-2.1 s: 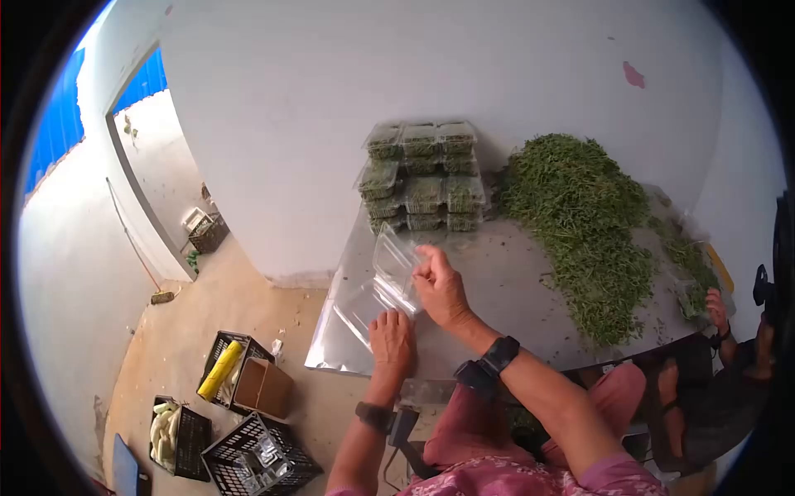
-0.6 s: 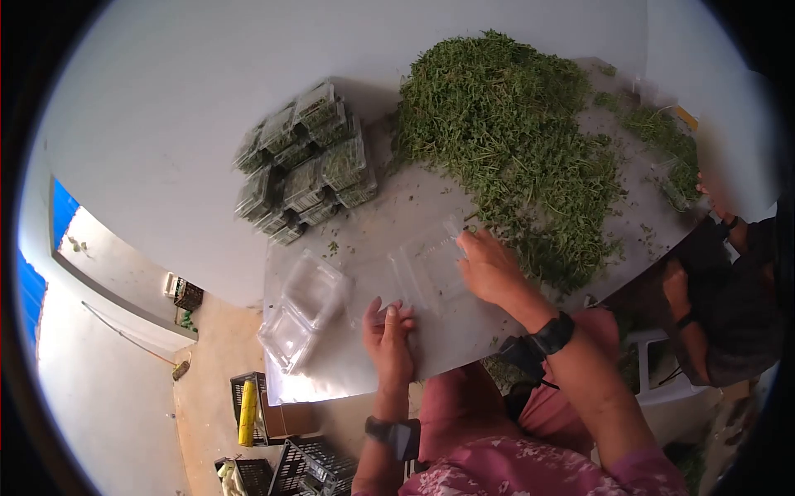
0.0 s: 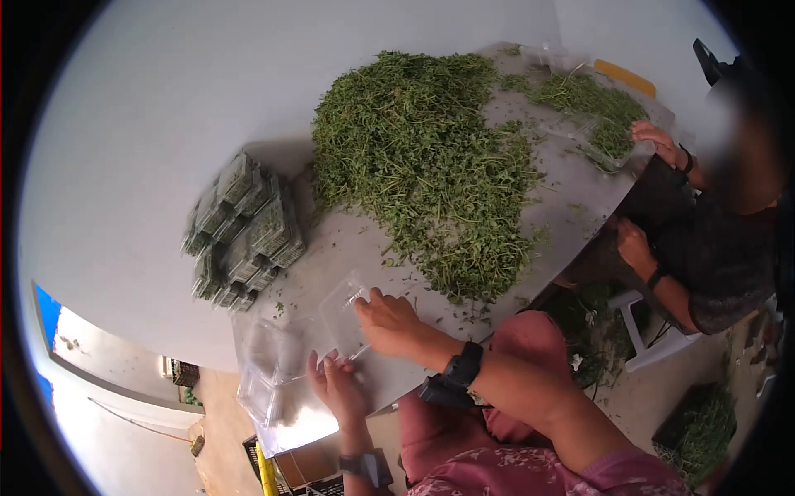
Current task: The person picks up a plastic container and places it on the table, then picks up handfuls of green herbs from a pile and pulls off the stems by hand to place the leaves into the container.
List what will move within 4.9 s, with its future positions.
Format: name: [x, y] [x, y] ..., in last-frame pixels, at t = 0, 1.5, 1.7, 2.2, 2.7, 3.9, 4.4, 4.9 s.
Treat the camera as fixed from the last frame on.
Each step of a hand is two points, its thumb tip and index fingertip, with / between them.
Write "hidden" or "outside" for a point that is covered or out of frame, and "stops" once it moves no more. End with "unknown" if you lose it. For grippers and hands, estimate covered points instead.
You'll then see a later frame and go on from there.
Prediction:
clear plastic clamshell container: [340, 325] [331, 323] [333, 323] [324, 330] [315, 336] [321, 329] [323, 327] [328, 326]
right hand: [369, 324]/[367, 311] [363, 347]/[364, 335] [367, 344]/[362, 336] [370, 331]/[365, 312] [430, 322]/[427, 305] [489, 170]/[501, 154] [441, 195]/[443, 185] [405, 147]/[398, 105]

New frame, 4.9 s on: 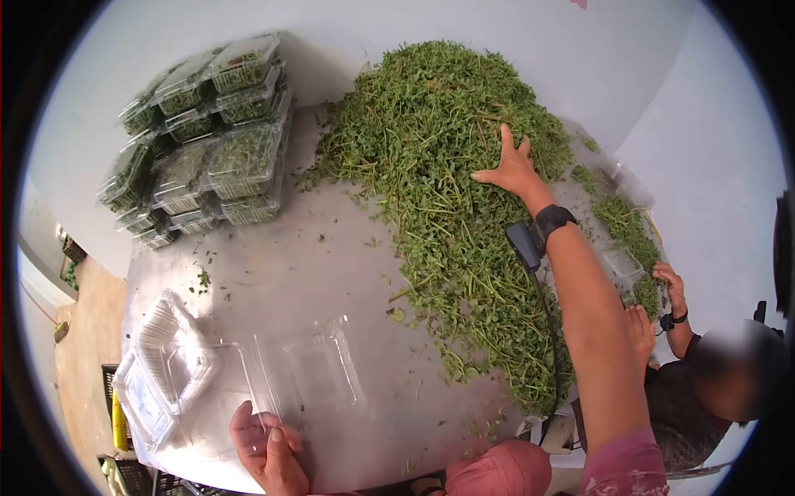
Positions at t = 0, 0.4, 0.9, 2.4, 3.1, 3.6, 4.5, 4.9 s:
clear plastic clamshell container: [286, 376] [287, 376] [280, 383] [283, 385] [282, 390] [280, 393] [291, 394] [281, 390]
handful of green herbs: [499, 161] [502, 169] [533, 237] hidden hidden hidden hidden hidden
handful of green herbs: hidden hidden [467, 172] [453, 179] [504, 253] [505, 281] [507, 337] [507, 337]
right hand: [478, 175]/[503, 125] [507, 175]/[504, 140] [551, 252]/[539, 209] [464, 188]/[457, 164] [528, 272]/[541, 215] [527, 339]/[514, 315] [569, 391]/[582, 369] [541, 403]/[545, 391]

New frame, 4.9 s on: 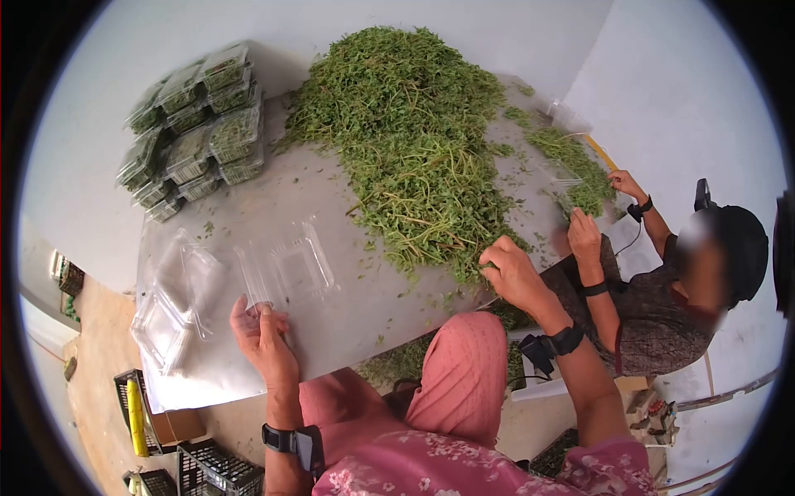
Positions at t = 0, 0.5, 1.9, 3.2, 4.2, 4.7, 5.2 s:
herb sprig with long pale stem: hidden hidden hidden [339, 238] [339, 238] [347, 234] [350, 216]
left hand: [266, 308]/[249, 295] [265, 308]/[249, 295] [266, 307]/[247, 294] [267, 309]/[247, 294] [257, 314]/[235, 304] [254, 309]/[251, 305] [249, 312]/[242, 310]
right hand: [484, 273]/[483, 260] [472, 257]/[470, 235] [460, 272]/[450, 255] [485, 280]/[489, 261] [480, 256]/[486, 253] [372, 231]/[375, 228] [380, 230]/[383, 229]

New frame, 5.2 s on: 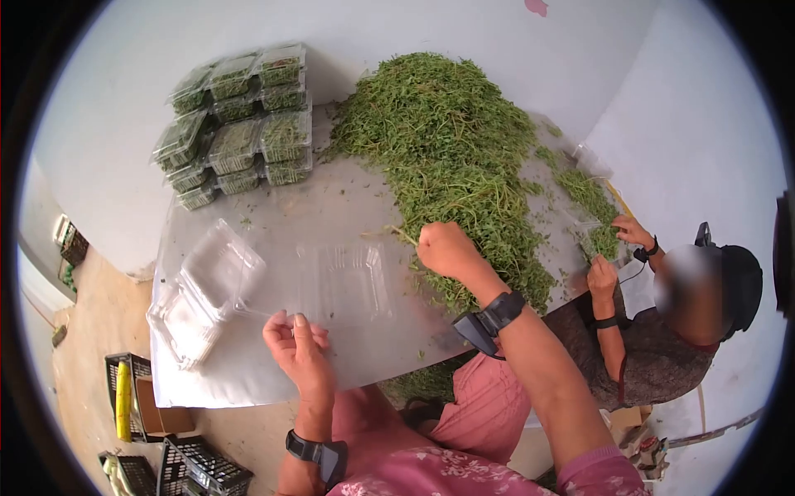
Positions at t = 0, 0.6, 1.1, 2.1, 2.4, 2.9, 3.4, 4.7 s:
herb sprig with long pale stem: [405, 236] [481, 224] [489, 241] [430, 276] [434, 282] [362, 257] [383, 284] [360, 293]
left hand: [298, 316]/[288, 314] [305, 320]/[287, 310] [305, 335]/[288, 323] [441, 296]/[441, 301] [426, 287]/[430, 299] [371, 266]/[365, 262] [385, 300]/[388, 283] [449, 353]/[459, 337]
right hand: [429, 252]/[431, 252] [494, 204]/[475, 213] [498, 221]/[475, 229] [454, 277]/[443, 282] [449, 290]/[434, 279] [552, 339]/[546, 337] [552, 341]/[555, 342] [458, 256]/[458, 237]

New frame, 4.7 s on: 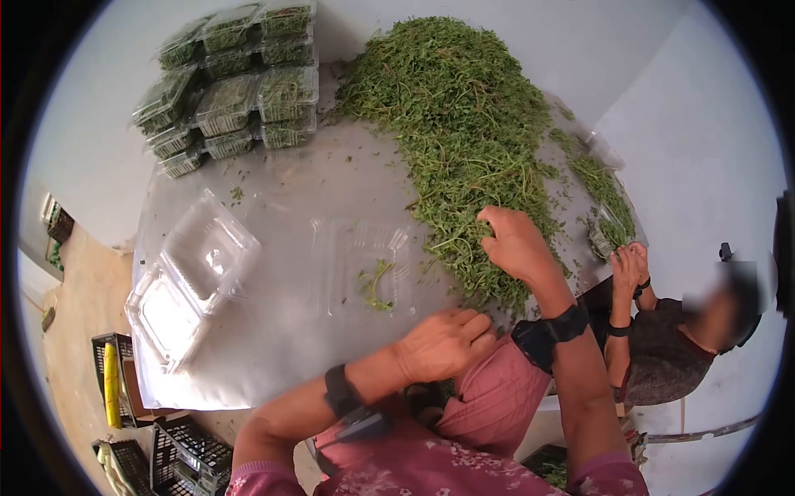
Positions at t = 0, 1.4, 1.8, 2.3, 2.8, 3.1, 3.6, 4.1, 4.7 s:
left hand: [473, 353]/[485, 336] [474, 348]/[485, 332] [477, 348]/[480, 337] [477, 335]/[487, 323] [475, 334]/[487, 321] [474, 334]/[487, 321] [474, 308]/[480, 290] [462, 284]/[453, 261] [447, 279]/[459, 266]
right hand: [483, 243]/[485, 221] [487, 229]/[488, 226] [475, 251]/[486, 242] [498, 230]/[496, 219] [487, 234]/[488, 225] [496, 232]/[497, 226] [496, 229]/[495, 229] [478, 244]/[477, 247] [484, 232]/[481, 238]

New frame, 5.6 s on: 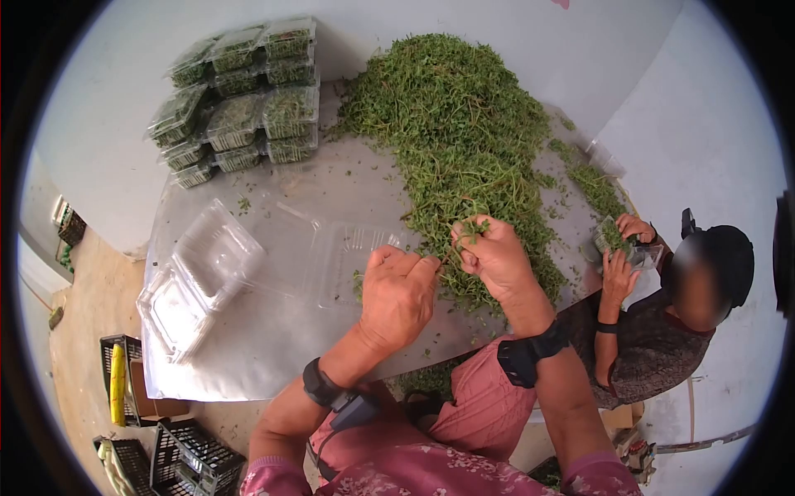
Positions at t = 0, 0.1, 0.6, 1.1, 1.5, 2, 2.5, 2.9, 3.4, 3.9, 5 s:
leafy green herb sprig: [462, 239] [466, 230] [461, 237] [450, 232] [389, 245] [363, 261] [363, 261] [363, 261] [363, 261] hidden hidden
left hand: [429, 273]/[435, 264] [428, 275]/[435, 266] [393, 242]/[386, 232] [340, 248]/[335, 237] [322, 227]/[321, 224] [364, 285]/[359, 280] [375, 295]/[378, 283] [372, 285]/[372, 269] [372, 278]/[371, 264] [371, 272]/[371, 267] [385, 253]/[387, 243]
right hand: [456, 230]/[456, 229] [462, 218]/[465, 219] [449, 239]/[449, 232] [434, 240]/[430, 230] [375, 260]/[376, 239] [411, 243]/[414, 242] [449, 211]/[447, 214] [462, 208]/[460, 211] [472, 208]/[472, 212] [487, 240]/[494, 241] [477, 241]/[480, 241]

